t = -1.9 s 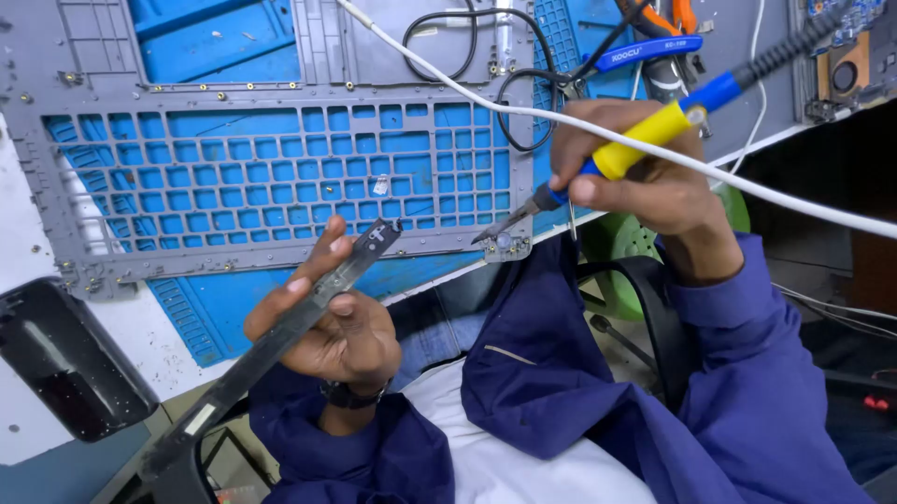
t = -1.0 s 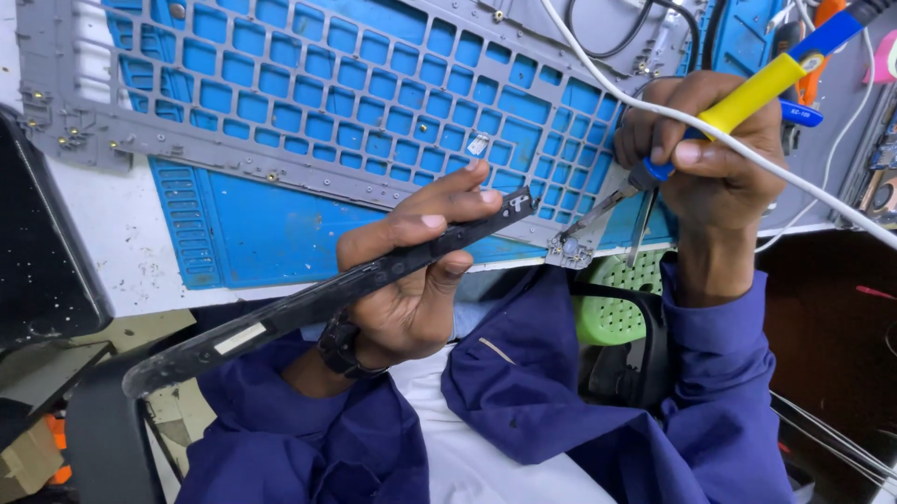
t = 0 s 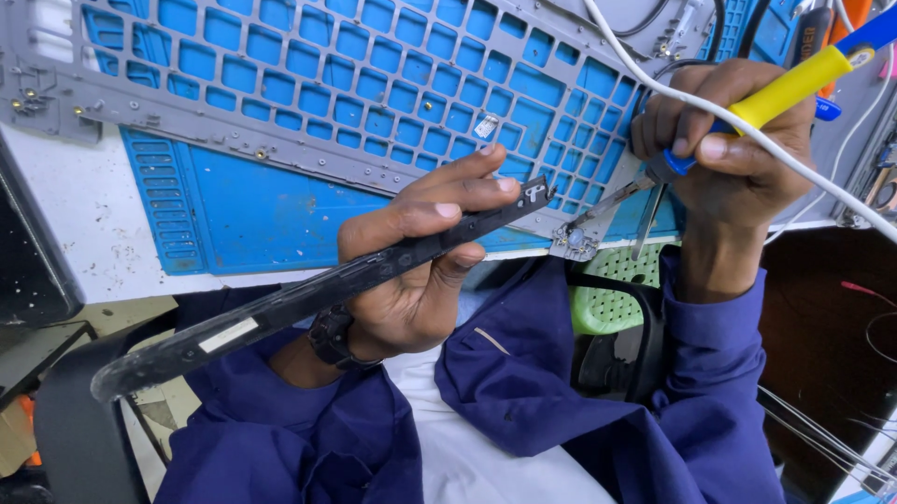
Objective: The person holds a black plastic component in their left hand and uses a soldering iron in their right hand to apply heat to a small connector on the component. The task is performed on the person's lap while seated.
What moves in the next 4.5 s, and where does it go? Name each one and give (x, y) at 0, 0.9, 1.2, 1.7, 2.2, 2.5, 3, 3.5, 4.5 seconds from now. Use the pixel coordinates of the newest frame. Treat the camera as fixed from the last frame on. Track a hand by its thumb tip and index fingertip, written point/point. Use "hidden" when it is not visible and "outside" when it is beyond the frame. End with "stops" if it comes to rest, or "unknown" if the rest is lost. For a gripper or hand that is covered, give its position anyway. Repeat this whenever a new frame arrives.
blue and yellow soldering iron: (746, 115) (802, 118) (844, 245) (723, 384) (706, 376) (705, 373) (705, 375) (710, 387) (695, 395)
long black plastic strip: (327, 287) (324, 293) (327, 296) (354, 287) (358, 283) (355, 283) (355, 284) (350, 285) (347, 286)
left hand: (466, 252)/(444, 218) (466, 253)/(452, 218) (469, 258)/(440, 225) (484, 252)/(450, 215) stops
right hand: (701, 154)/(686, 145) (749, 150)/(734, 150) (799, 260)/(776, 231) (669, 335)/(690, 339) (652, 327)/(676, 330) (649, 325)/(673, 327) (651, 327)/(676, 330) (664, 338)/(684, 345) (652, 344)/(670, 347)

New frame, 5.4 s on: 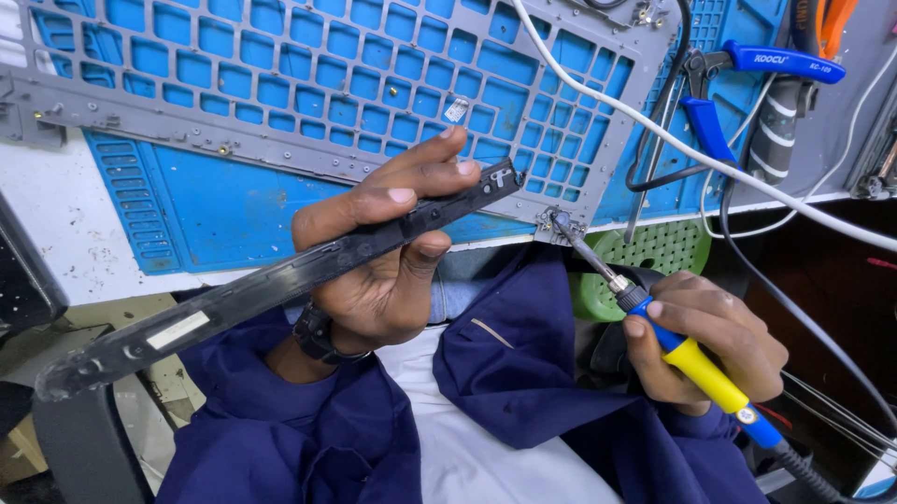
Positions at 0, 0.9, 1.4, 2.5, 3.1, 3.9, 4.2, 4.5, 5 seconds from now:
blue and yellow soldering iron: (687, 358) (750, 281) (751, 278) (750, 279) (746, 279) (771, 282) (748, 296) (745, 302) (738, 300)
long black plastic strip: (283, 279) (301, 271) (298, 273) (296, 274) (294, 275) (420, 272) (451, 282) (469, 288) (457, 290)
left hand: (431, 238)/(399, 203) (438, 240)/(399, 200) (438, 237)/(400, 198) (437, 239)/(403, 200) (437, 240)/(403, 200) (532, 266)/(514, 235) (556, 269)/(531, 243) (557, 262)/(547, 245) (552, 263)/(545, 249)
right hand: (634, 308)/(659, 313) (694, 257)/(708, 253) (695, 252)/(708, 251) (695, 251)/(705, 250) (693, 250)/(701, 247) (714, 256)/(720, 252) (693, 274)/(705, 268) (691, 271)/(703, 271) (683, 268)/(696, 266)

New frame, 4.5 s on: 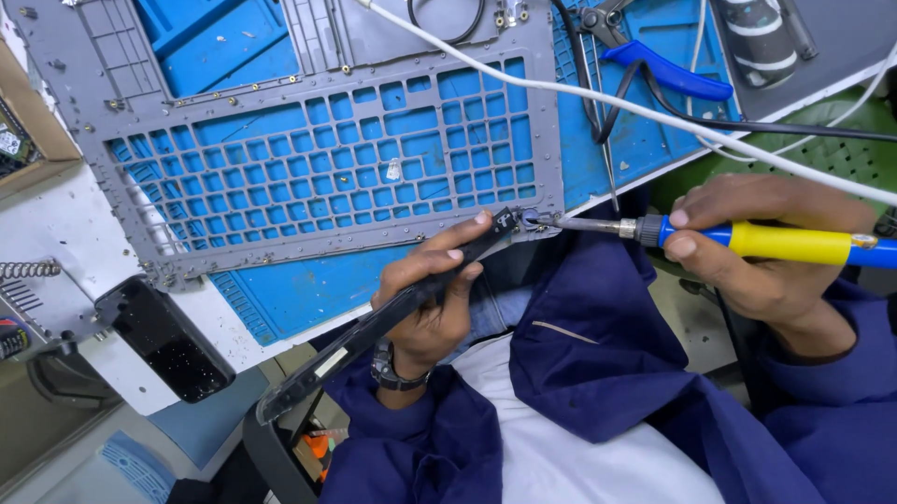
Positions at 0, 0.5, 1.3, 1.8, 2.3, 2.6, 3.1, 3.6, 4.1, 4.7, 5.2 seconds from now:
blue and yellow soldering iron: (750, 241) (736, 242) (720, 248) (718, 249) (724, 244) (719, 247) (711, 249) (703, 250) (698, 250) (714, 248) (725, 246)
right hand: (668, 227)/(688, 221) (656, 227)/(676, 219) (639, 234)/(659, 228) (640, 234)/(659, 226) (645, 230)/(665, 224) (643, 232)/(664, 225) (634, 235)/(656, 225) (626, 238)/(646, 226) (622, 241)/(642, 226) (634, 233)/(653, 228) (648, 227)/(666, 218)

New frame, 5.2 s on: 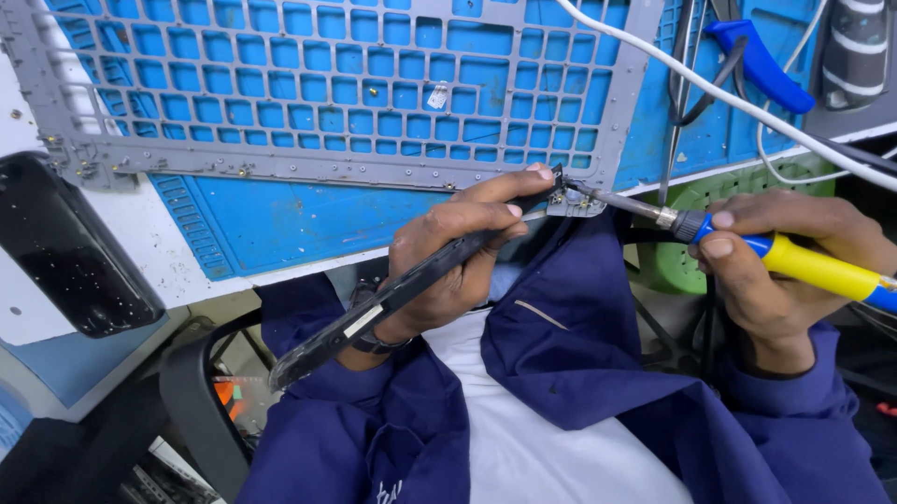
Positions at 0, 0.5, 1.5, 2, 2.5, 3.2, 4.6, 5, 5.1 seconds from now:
blue and yellow soldering iron: (785, 259) (795, 261) (797, 264) (805, 270) (790, 271) (790, 270) (781, 285) (772, 291) (775, 292)
long black plastic strip: (411, 281) (408, 287) (406, 285) (406, 284) (404, 287) (400, 287) (386, 290) stops
left hand: (520, 231)/(515, 221) (516, 229)/(514, 219) (514, 234)/(515, 225) (516, 236)/(515, 227) (513, 234)/(510, 225) (513, 240)/(508, 226) (500, 237)/(493, 231) stops
right hand: (709, 224)/(721, 219) (715, 233)/(743, 231) (719, 226)/(739, 231) (726, 237)/(760, 237) (712, 238)/(735, 231) (716, 234)/(746, 230) (705, 248)/(728, 246) (698, 256)/(721, 255) (700, 260)/(724, 256)

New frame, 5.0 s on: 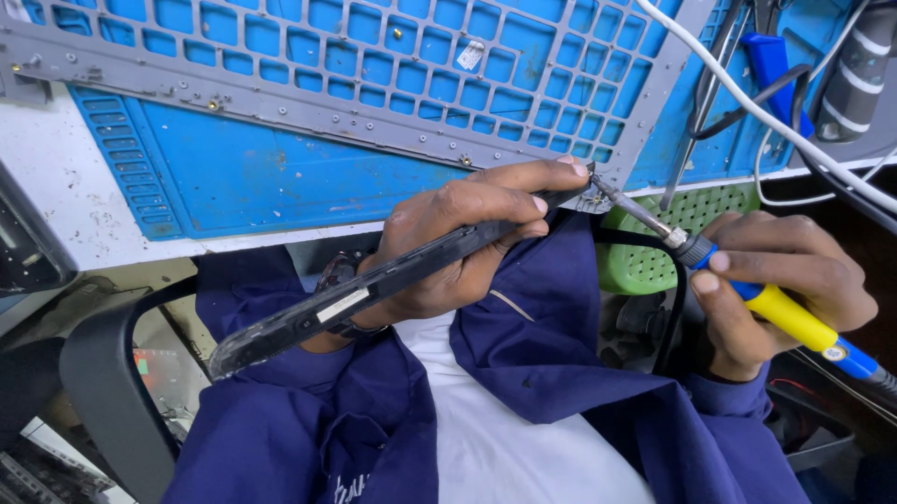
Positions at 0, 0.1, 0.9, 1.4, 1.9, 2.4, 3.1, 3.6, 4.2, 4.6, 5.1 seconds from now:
long black plastic strip: (399, 272) (400, 271) (399, 273) (399, 273) (399, 272) (400, 273) (399, 272) (399, 269) (399, 269) (400, 268) (450, 245)
left hand: (533, 227)/(540, 218) (533, 227)/(537, 217) (533, 230)/(536, 220) (537, 230)/(537, 217) (528, 230)/(536, 220) (533, 231)/(538, 217) (533, 225)/(538, 216) (533, 225)/(541, 213) (535, 230)/(542, 216) (540, 229)/(542, 215) (541, 227)/(526, 204)
right hand: (704, 264)/(725, 265) (703, 267)/(726, 266) (715, 272)/(737, 276) (703, 269)/(727, 274) (699, 272)/(724, 278) (709, 276)/(734, 281) (699, 274)/(725, 280) (706, 272)/(731, 276) (705, 261)/(729, 268) (710, 261)/(736, 269) (682, 280)/(724, 274)

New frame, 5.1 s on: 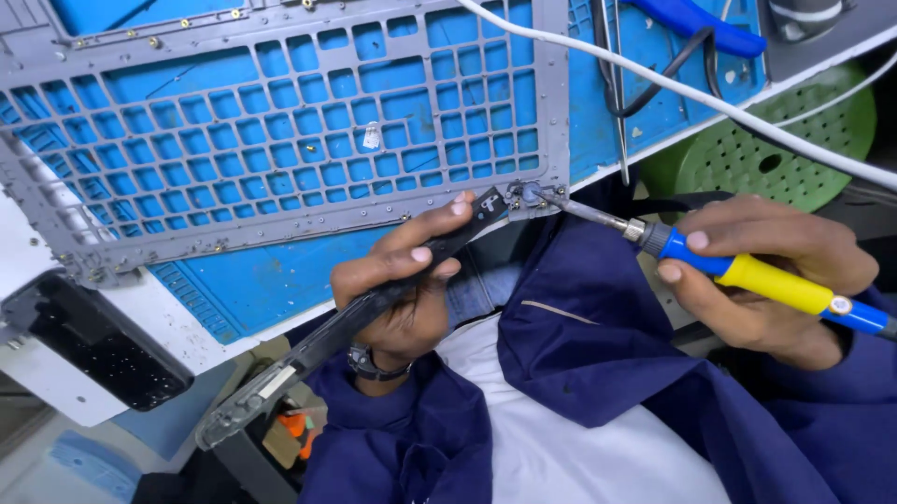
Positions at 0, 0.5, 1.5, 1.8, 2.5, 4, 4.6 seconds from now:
blue and yellow soldering iron: (744, 273) (718, 296) (716, 290) (716, 300) (775, 245) (732, 53) (723, 57)
long black plastic strip: (357, 315) (374, 306) (372, 306) (371, 307) (325, 348) (206, 368) (203, 369)
left hand: (446, 270)/(415, 260) (452, 270)/(415, 264) (455, 269)/(417, 260) (456, 272)/(417, 263) (425, 294)/(392, 283) (315, 293)/(275, 284) (311, 295)/(272, 285)
right hand: (656, 259)/(693, 243) (645, 265)/(675, 261) (636, 261)/(661, 263) (638, 274)/(657, 269) (693, 244)/(718, 208) (654, 74)/(672, 76) (653, 78)/(672, 74)

